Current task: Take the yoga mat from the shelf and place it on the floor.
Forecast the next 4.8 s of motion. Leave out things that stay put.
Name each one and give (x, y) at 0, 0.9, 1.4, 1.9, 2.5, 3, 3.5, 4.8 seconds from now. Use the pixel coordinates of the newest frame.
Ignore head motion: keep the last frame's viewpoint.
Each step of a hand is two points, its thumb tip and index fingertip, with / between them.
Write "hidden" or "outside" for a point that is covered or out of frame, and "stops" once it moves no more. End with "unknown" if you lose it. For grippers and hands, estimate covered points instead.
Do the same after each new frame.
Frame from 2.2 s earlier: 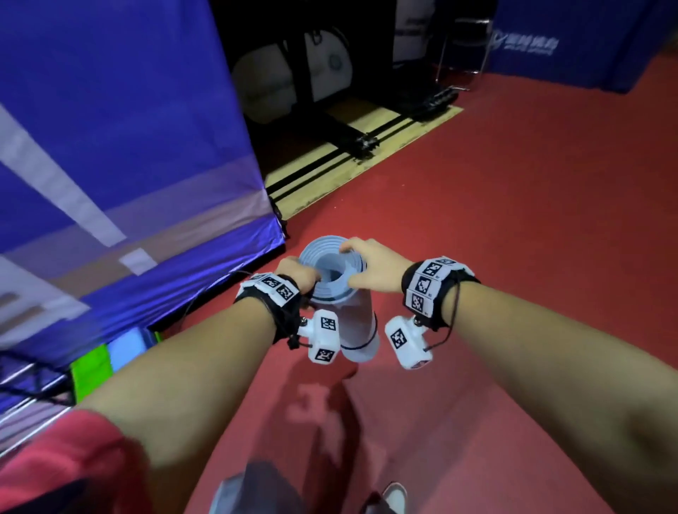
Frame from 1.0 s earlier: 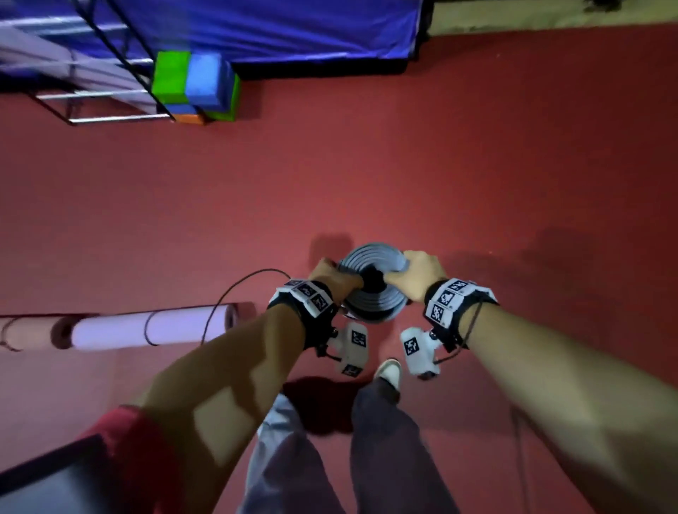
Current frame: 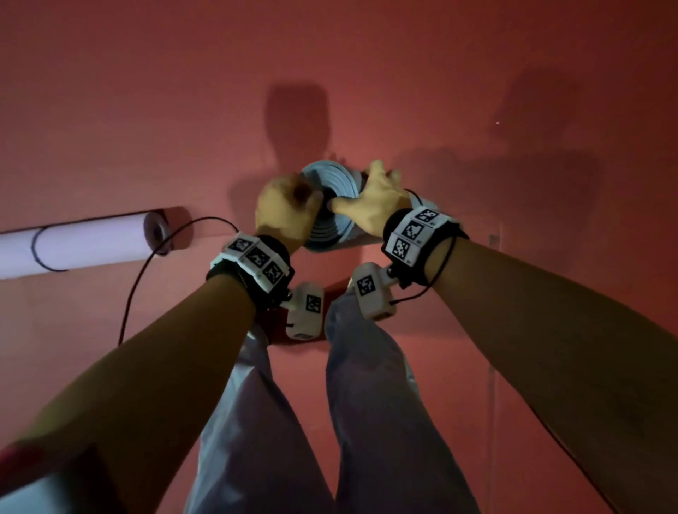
light blue rolled yoga mat: (355, 210) (312, 223) (302, 226) (285, 232) stops
left hand: (317, 195)/(311, 197) (228, 238)/(218, 227) (207, 242)/(201, 234) (179, 248)/(174, 237) outside unknown
right hand: (331, 201)/(366, 178) (263, 244)/(260, 210) (242, 239)/(230, 218) (211, 241)/(208, 214) unknown

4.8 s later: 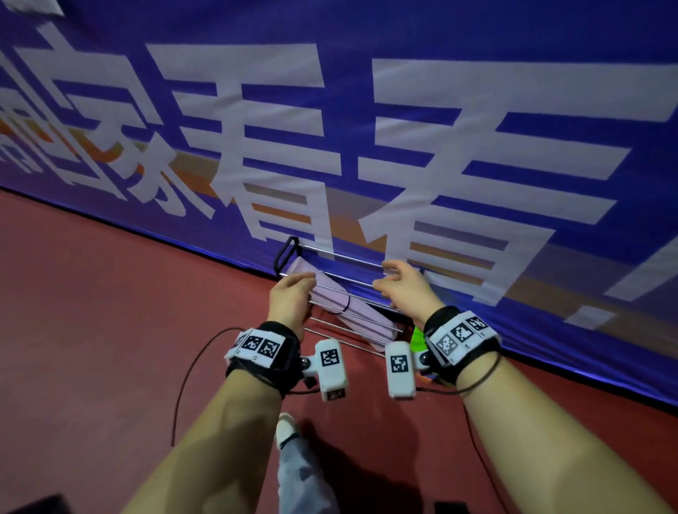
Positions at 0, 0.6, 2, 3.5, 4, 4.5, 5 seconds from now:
lilac rolled yoga mat with scuffs: (341, 303) (341, 303) (328, 296) (369, 293) (354, 242) (360, 216) (479, 324)
left hand: (314, 282)/(318, 276) (295, 237)/(297, 242) (303, 267)/(303, 271) (359, 261)/(351, 265) (341, 205)/(333, 206) (317, 172)/(320, 163) (413, 280)/(435, 264)
right hand: (371, 281)/(379, 266) (334, 237)/(341, 233) (332, 268)/(334, 266) (366, 263)/(367, 265) (356, 206)/(363, 207) (311, 174)/(343, 180) (410, 309)/(435, 311)

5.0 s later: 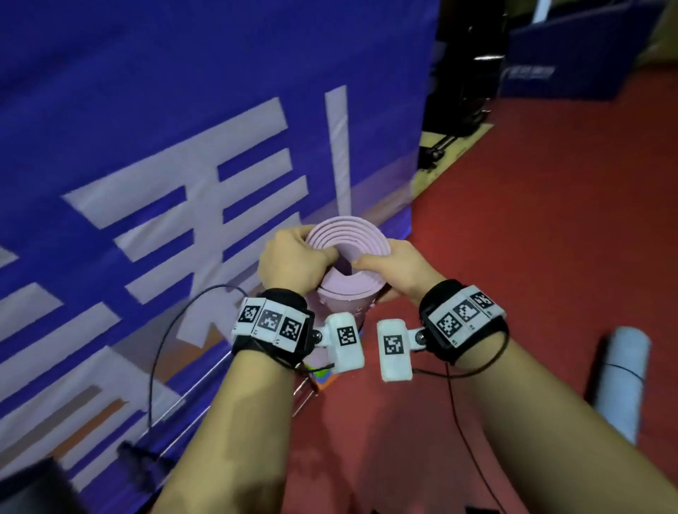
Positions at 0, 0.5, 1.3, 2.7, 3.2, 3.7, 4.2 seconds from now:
lilac rolled yoga mat with scuffs: (347, 270) (658, 263) outside outside outside outside outside
left hand: (338, 251)/(331, 238) outside/(611, 206) outside outside outside outside outside
right hand: (352, 266)/(354, 260) outside outside outside outside outside outside

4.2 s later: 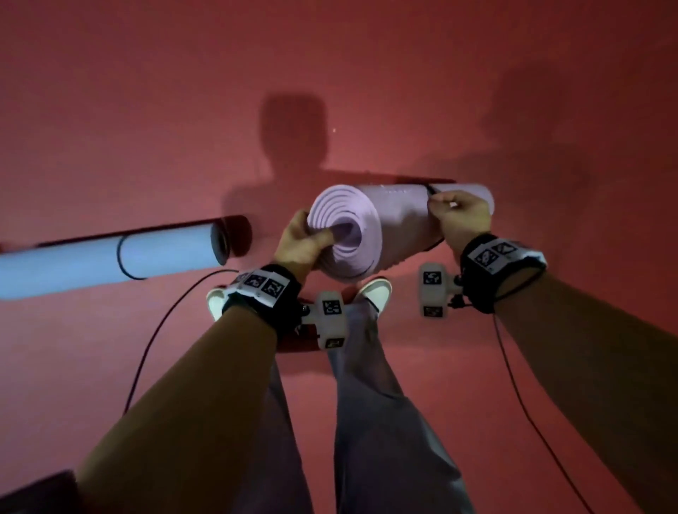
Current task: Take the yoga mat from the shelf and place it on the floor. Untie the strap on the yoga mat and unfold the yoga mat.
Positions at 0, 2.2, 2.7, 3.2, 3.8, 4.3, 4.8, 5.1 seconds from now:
lilac rolled yoga mat with scuffs: (397, 223) (357, 230) (301, 250) (301, 250) (301, 250) hidden hidden hidden
left hand: (353, 228)/(329, 220) (271, 254)/(267, 242) (246, 236)/(229, 225) outside unknown
right hand: (432, 203)/(431, 203) (351, 238)/(351, 248) (334, 219)/(344, 227) (39, 228)/(143, 235) unknown

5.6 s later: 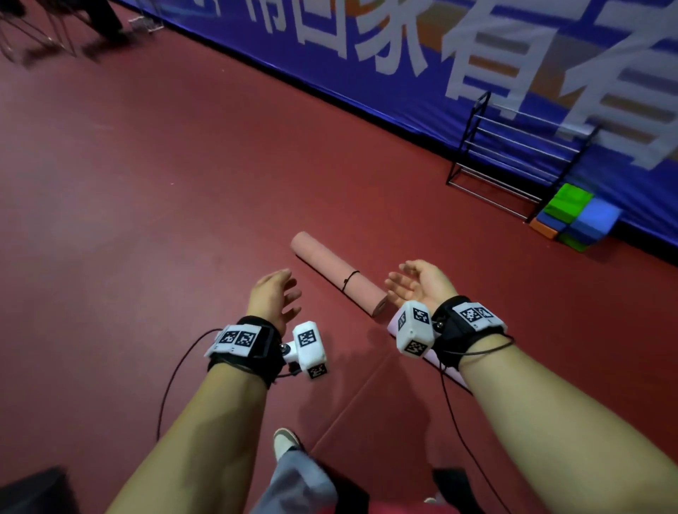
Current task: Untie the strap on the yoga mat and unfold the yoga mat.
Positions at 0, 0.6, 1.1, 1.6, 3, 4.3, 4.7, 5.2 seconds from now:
salmon pink yoga mat: (341, 276) (341, 276) (341, 276) (332, 268) (327, 266) (320, 269) stops
black loop strap: (350, 280) (350, 280) (350, 280) (350, 281) (394, 294) (371, 268) (401, 242) (408, 248)
left hand: (291, 272)/(293, 272) (312, 193)/(312, 196) (327, 232)/(329, 231) (341, 265)/(345, 265) (334, 280)/(341, 262) (325, 284)/(335, 265) stops
right hand: (404, 266)/(402, 270) (381, 215)/(378, 214) (361, 244)/(360, 244) (346, 269)/(353, 276) (386, 289)/(389, 293) (364, 262)/(364, 262) (373, 247)/(377, 244) (357, 279)/(367, 285)

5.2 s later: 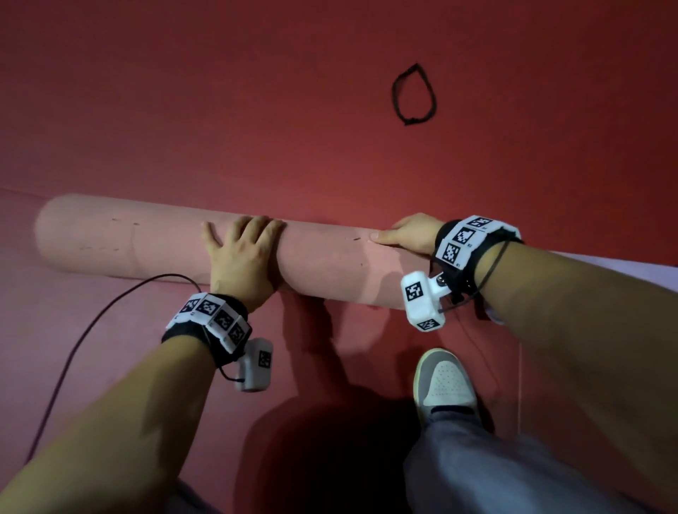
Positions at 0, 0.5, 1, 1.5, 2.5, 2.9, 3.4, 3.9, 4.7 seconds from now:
salmon pink yoga mat: (242, 252) (284, 225) (293, 185) (291, 207) (276, 239) (278, 252) (308, 270) (304, 280) (306, 290)
left hand: (282, 283)/(277, 225) (319, 257)/(326, 204) (326, 216)/(339, 163) (325, 242)/(335, 193) (318, 255)/(317, 214) (321, 269)/(316, 230) (307, 246)/(267, 224) (277, 244)/(247, 259) (267, 260)/(236, 254)
right hand: (369, 235)/(391, 234) (429, 223)/(447, 215) (449, 194)/(465, 181) (437, 229)/(454, 210) (409, 281)/(423, 238) (360, 261)/(358, 228) (334, 218)/(330, 197) (342, 232)/(327, 195) (378, 212)/(351, 209)

